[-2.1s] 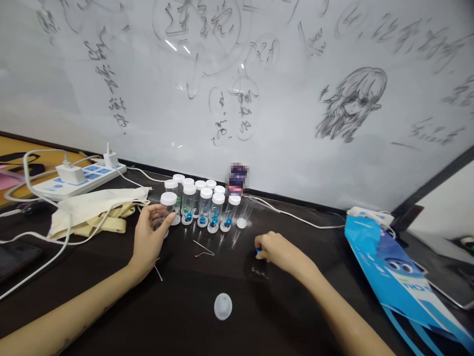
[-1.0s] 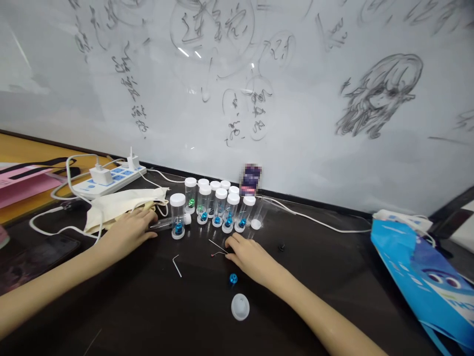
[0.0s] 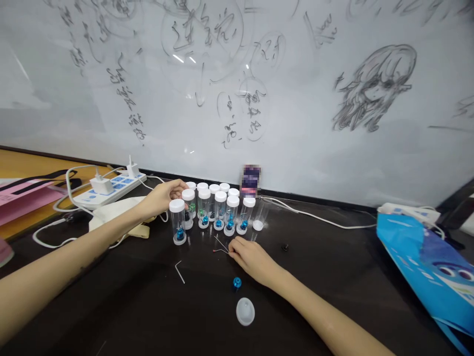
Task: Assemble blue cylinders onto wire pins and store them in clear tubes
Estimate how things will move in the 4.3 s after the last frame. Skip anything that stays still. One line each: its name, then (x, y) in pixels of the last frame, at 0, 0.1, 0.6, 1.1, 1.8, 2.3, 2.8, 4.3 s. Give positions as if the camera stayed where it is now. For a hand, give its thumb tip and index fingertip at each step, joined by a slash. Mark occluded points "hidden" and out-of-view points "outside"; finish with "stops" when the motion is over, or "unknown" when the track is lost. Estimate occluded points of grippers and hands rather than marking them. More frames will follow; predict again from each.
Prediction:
capped clear tube with blue cylinder: (179, 222) (179, 222) (179, 222) (188, 212) (189, 214) (193, 208) (191, 211) (187, 211)
capped clear tube: (188, 209) (189, 208) (186, 203) (183, 197) (188, 194) (194, 190) stops
capped clear tube with blue cylinder: (204, 209) (204, 209) (204, 209) (203, 209) (203, 208) (203, 206) (203, 193) (203, 193)
capped clear tube with black cylinder: (213, 197) (213, 197) (213, 197) hidden hidden hidden hidden (199, 216)
left hand: (189, 205)/(190, 193) (188, 204)/(189, 193) (172, 231)/(174, 197) (199, 217)/(188, 191) (203, 214)/(183, 184) (208, 212)/(189, 181) (205, 212)/(185, 181) (196, 212)/(184, 182)
right hand: (233, 251)/(232, 256) (233, 250)/(232, 256) (207, 208)/(203, 178) (199, 211)/(196, 177) (201, 212)/(196, 177) (202, 211)/(198, 177) (207, 191)/(207, 180) (196, 203)/(199, 203)

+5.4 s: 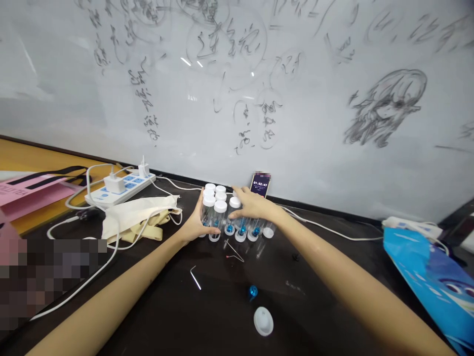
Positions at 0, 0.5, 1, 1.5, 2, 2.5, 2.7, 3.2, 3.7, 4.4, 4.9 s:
capped clear tube with blue cylinder: (233, 217) (233, 217) (233, 217) (228, 214) (231, 198) stops
capped clear tube with blue cylinder: (243, 227) (243, 227) (243, 227) (243, 227) (242, 221) (235, 227) (236, 242) (229, 221) stops
capped clear tube with blue cylinder: (247, 200) (247, 200) (247, 200) (247, 200) (247, 200) (247, 200) (247, 200) (247, 200) (247, 200) (238, 208) (240, 204)
capped clear tube with blue cylinder: (256, 229) (256, 229) (256, 229) (256, 229) (256, 229) (256, 229) (256, 229) (256, 229) (256, 229) (256, 229) (250, 213)
right hand: (229, 219)/(231, 186) (232, 193)/(234, 192) (231, 185)/(232, 185) (229, 206)/(229, 197) (248, 215)/(242, 206) (243, 223)/(237, 215) (242, 230)/(235, 224) (232, 213)/(230, 205) (247, 192)/(242, 186) (242, 196)/(242, 185) (251, 212)/(248, 197)

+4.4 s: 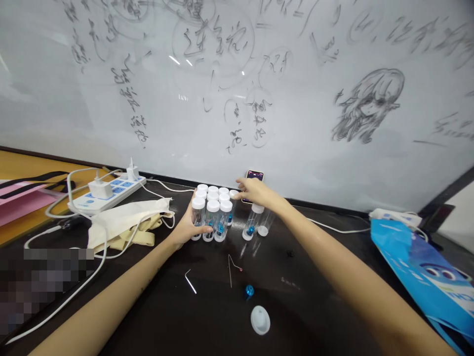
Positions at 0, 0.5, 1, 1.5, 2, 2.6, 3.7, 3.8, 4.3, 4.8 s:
blue metal cylinder: (250, 291) (250, 291) (250, 291) (250, 291) (250, 291) (250, 291) (248, 297) (245, 301) (246, 311) (246, 311)
bent wire pin with red tip: (231, 266) (231, 266) (231, 266) (231, 266) (231, 266) (231, 266) (221, 291) (221, 291) (231, 286) (242, 279)
clear tube without top cap: (266, 222) (266, 222) (266, 222) (266, 222) (264, 223) (266, 234) (260, 241) stops
capped clear tube with blue cylinder: (232, 208) (234, 204) (235, 194) stops
capped clear tube with blue cylinder: (253, 222) (242, 214) (234, 214) stops
left hand: (214, 227)/(195, 189) (214, 226)/(194, 189) (214, 226)/(195, 190) (214, 226)/(197, 190) (188, 206)/(187, 187) (227, 259)/(242, 256) (219, 273)/(228, 275) (221, 275)/(226, 276) (212, 299)/(224, 297) (244, 277)/(242, 285)
right hand: (235, 196)/(235, 185) (245, 211)/(241, 196) (230, 222)/(237, 195) (230, 224)/(231, 203) (263, 226)/(263, 213) (257, 245)/(256, 240) (264, 297)/(245, 295) (264, 303)/(242, 302) (266, 301)/(246, 304) (266, 293)/(250, 297)

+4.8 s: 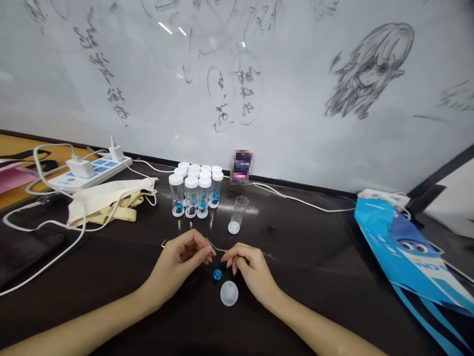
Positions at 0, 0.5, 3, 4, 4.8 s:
white plastic cap: (229, 293) (229, 293) (229, 293) (225, 284) (224, 286)
bent wire pin with red tip: (213, 247) (213, 253) hidden (229, 282) (227, 283)
thin metal tool: (221, 250) (222, 260) hidden (232, 273) hidden
right hand: (239, 260)/(223, 263) (238, 259)/(222, 263) (255, 305)/(243, 309) (240, 273)/(232, 278) (237, 278)/(230, 283)

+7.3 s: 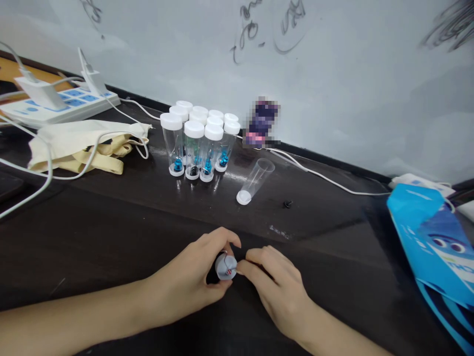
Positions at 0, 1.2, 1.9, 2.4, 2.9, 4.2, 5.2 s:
left hand: (223, 277)/(242, 251) (222, 279)/(242, 255) (222, 279)/(242, 254) (221, 278)/(241, 253) (221, 278)/(241, 253) (223, 276)/(237, 259) (234, 284)/(237, 243)
right hand: (252, 269)/(236, 269) (250, 272)/(236, 273) (253, 276)/(239, 272) (253, 280)/(237, 274) (252, 281)/(237, 274) (249, 282)/(233, 276) (253, 246)/(253, 259)

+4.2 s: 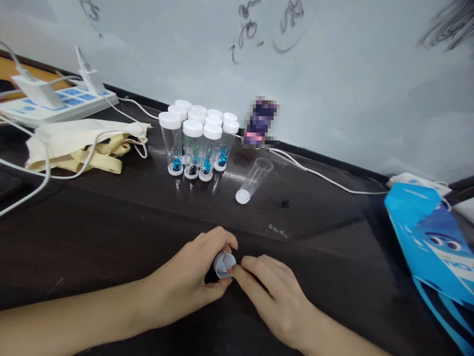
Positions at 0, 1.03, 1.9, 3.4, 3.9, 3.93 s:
blue metal cylinder: hidden (211, 252) (214, 231) (213, 218) stops
bent wire pin with red tip: (226, 263) hidden (213, 205) (216, 192) stops
thin metal tool: hidden (243, 245) (247, 239) (225, 223) stops
left hand: (222, 274)/(236, 257) (233, 282)/(236, 241) (223, 244)/(223, 234) (218, 220)/(226, 214) (218, 217)/(222, 216) (218, 219)/(221, 216)
right hand: (248, 280)/(232, 274) (252, 244)/(252, 257) (252, 242)/(253, 247) (236, 228)/(233, 233) stops

